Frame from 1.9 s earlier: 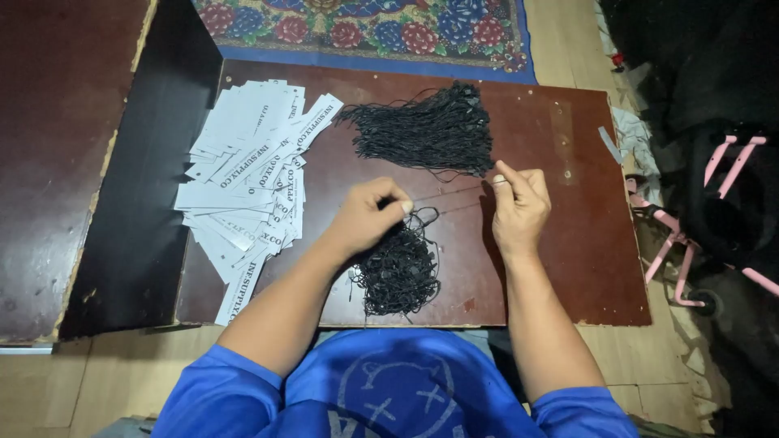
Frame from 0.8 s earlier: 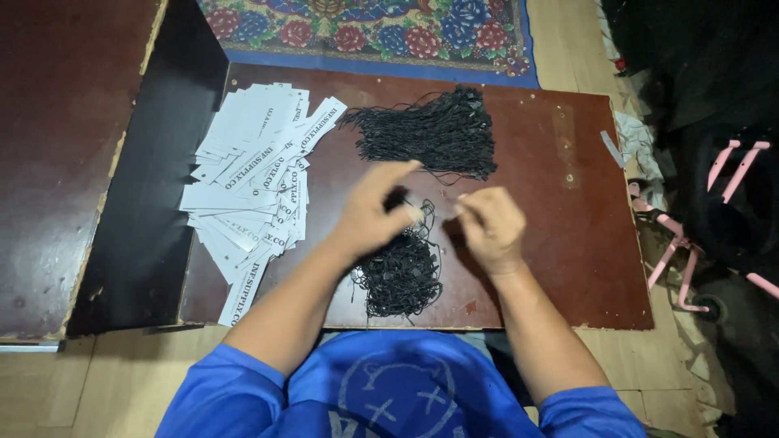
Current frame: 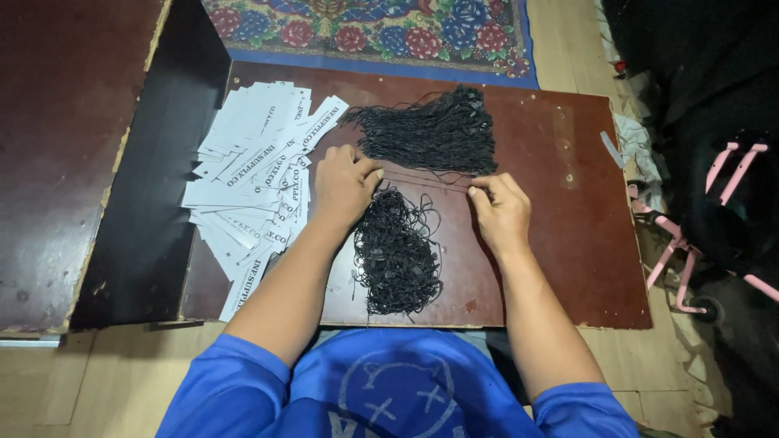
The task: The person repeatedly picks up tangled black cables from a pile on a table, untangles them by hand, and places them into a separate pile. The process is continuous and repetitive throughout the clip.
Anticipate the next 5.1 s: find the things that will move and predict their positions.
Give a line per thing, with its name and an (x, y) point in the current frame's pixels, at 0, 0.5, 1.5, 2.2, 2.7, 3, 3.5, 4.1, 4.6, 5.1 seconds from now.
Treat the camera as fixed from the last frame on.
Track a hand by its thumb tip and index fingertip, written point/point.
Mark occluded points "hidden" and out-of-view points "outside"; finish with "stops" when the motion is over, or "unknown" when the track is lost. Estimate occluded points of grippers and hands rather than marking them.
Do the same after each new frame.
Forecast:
left hand: (378, 173)/(376, 167) (358, 175)/(360, 170) (372, 180)/(369, 180) (375, 185)/(374, 177) (382, 185)/(377, 167) (375, 179)/(376, 160) (364, 165)/(373, 155) (402, 206)/(402, 200) (401, 203)/(403, 200) (427, 231)/(423, 221)
right hand: (473, 188)/(473, 180) (473, 191)/(472, 181) (478, 201)/(471, 197) (480, 198)/(473, 189) (476, 195)/(475, 182) (468, 196)/(462, 187) (430, 223)/(441, 227) (427, 230)/(423, 226) (422, 226)/(420, 227) (439, 214)/(431, 211)

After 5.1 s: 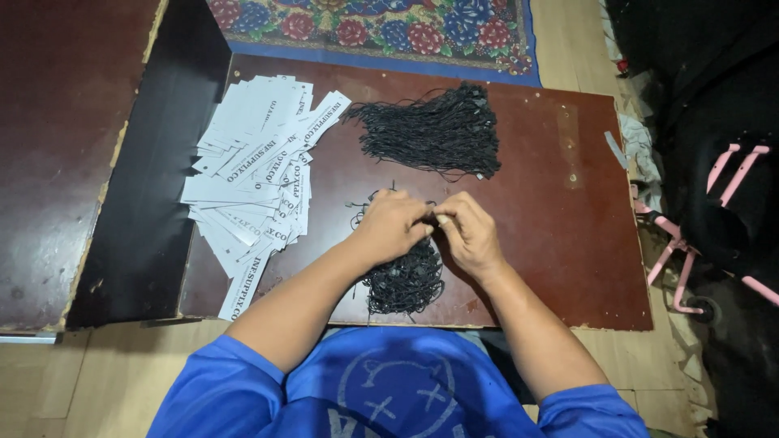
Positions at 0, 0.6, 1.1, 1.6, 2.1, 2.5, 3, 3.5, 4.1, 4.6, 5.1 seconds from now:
left hand: (430, 230)/(426, 220) (414, 208)/(417, 206) (423, 225)/(417, 222) (419, 211)/(416, 209) (425, 226)/(418, 211) (424, 221)/(418, 219) (414, 206)/(420, 201) (423, 259)/(423, 233) (425, 212)/(412, 212) (428, 243)/(418, 221) (420, 222)/(411, 222)
right hand: (442, 213)/(435, 210) (436, 219)/(436, 222) (441, 214)/(435, 210) (431, 221)/(437, 224) (427, 229)/(435, 231) (434, 220)/(435, 218) (437, 219)/(435, 218) (443, 211)/(441, 204) (421, 236)/(428, 226) (437, 220)/(439, 218) (432, 233)/(440, 224)

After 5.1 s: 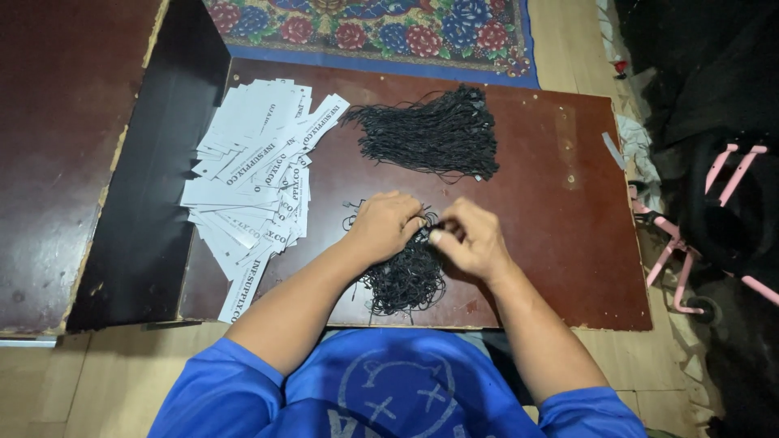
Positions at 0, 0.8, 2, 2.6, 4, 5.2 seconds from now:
tangled bunch of black cords: (403, 266) (406, 266) (410, 262) (412, 255) stops
single black cord: hidden hidden hidden hidden (453, 215) (432, 184)
left hand: (421, 222)/(412, 223) (424, 243)/(416, 231) (423, 231)/(416, 228) (418, 211)/(423, 204) (438, 237)/(441, 236) (383, 182)/(371, 181)
right hand: (432, 233)/(440, 225) (431, 230)/(442, 232) (431, 229)/(438, 231) (435, 221)/(430, 212) (472, 201)/(470, 202) (486, 191)/(486, 186)

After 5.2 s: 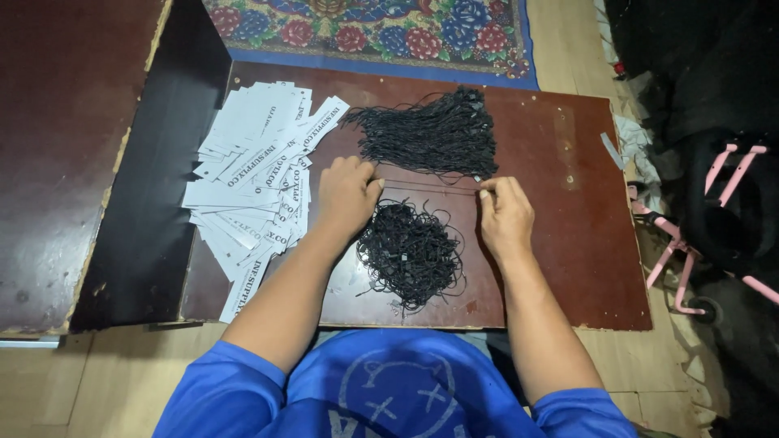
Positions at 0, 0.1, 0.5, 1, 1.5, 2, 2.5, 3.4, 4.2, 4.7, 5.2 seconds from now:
left hand: (381, 183)/(369, 182) (378, 182)/(367, 182) (377, 186)/(370, 184) (375, 184)/(372, 176) (382, 188)/(379, 177) (379, 176)/(379, 159) (373, 171)/(375, 152) (382, 185)/(380, 165) (395, 188)/(385, 162) (389, 183)/(383, 160) (361, 172)/(365, 170)
right hand: (484, 192)/(484, 187) (480, 194)/(481, 190) (479, 198)/(479, 194) (493, 195)/(483, 185) (489, 197)/(481, 186) (490, 197)/(481, 185) (489, 196)/(482, 185) (485, 198)/(483, 185) (460, 201)/(463, 177) (456, 202)/(460, 182) (495, 199)/(484, 202)

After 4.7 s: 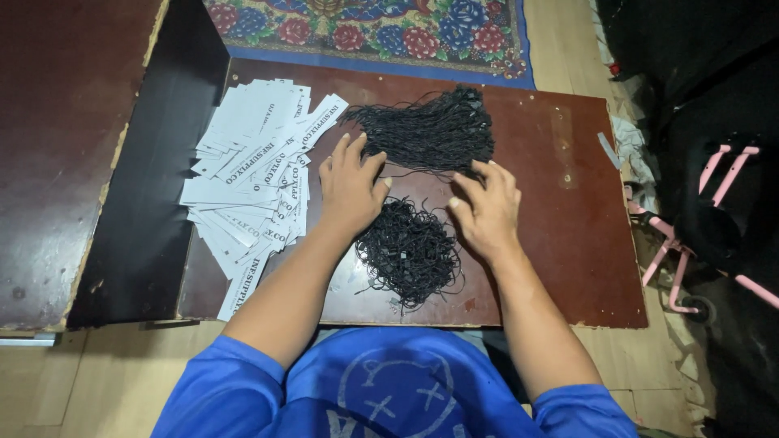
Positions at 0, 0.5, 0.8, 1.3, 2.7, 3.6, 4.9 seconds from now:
left hand: (387, 180)/(381, 158) (359, 170)/(363, 167) (373, 195)/(374, 194) (370, 185)/(369, 187) (392, 191)/(384, 179) (399, 191)/(387, 167) (408, 204)/(409, 199)
right hand: (454, 200)/(457, 180) (493, 197)/(481, 200) (490, 204)/(478, 205) (501, 201)/(491, 195) (457, 203)/(465, 186) (468, 199)/(476, 186) (442, 210)/(438, 203)

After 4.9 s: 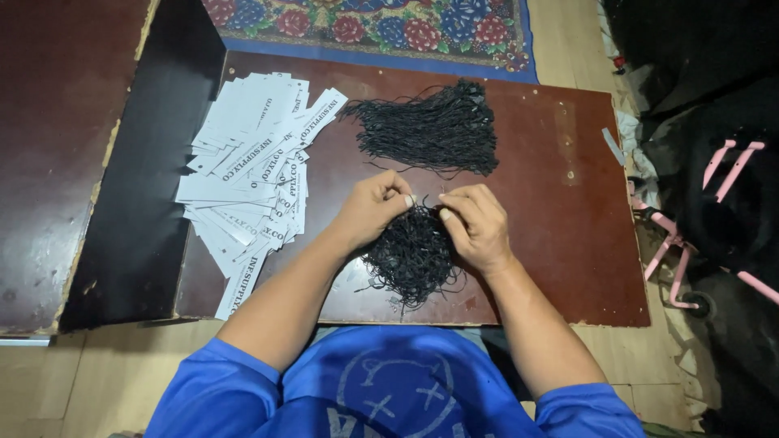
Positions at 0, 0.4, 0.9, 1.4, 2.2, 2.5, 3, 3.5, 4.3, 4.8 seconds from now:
tangled bunch of black cords: (409, 251) (410, 256) (412, 259) (414, 252) (414, 271) (409, 256) stops
single black cord: hidden hidden hidden hidden (436, 215) (442, 212) (459, 192) (460, 191) (448, 181) (428, 183)
left hand: (409, 201)/(410, 196) (412, 211)/(421, 199) (419, 219)/(428, 206) (411, 200)/(418, 189) (423, 228)/(423, 228) (407, 199)/(417, 202) (427, 211)/(431, 214) (422, 213)/(424, 213) (396, 189)/(392, 194) (371, 180)/(361, 179)
right hand: (443, 207)/(440, 200) (433, 214)/(431, 209) (426, 221)/(425, 218) (449, 207)/(441, 204) (448, 212)/(446, 208) (474, 194)/(471, 194) (498, 181)/(497, 182) (512, 179)/(509, 182) (512, 178)/(509, 181) (486, 190)/(488, 188)

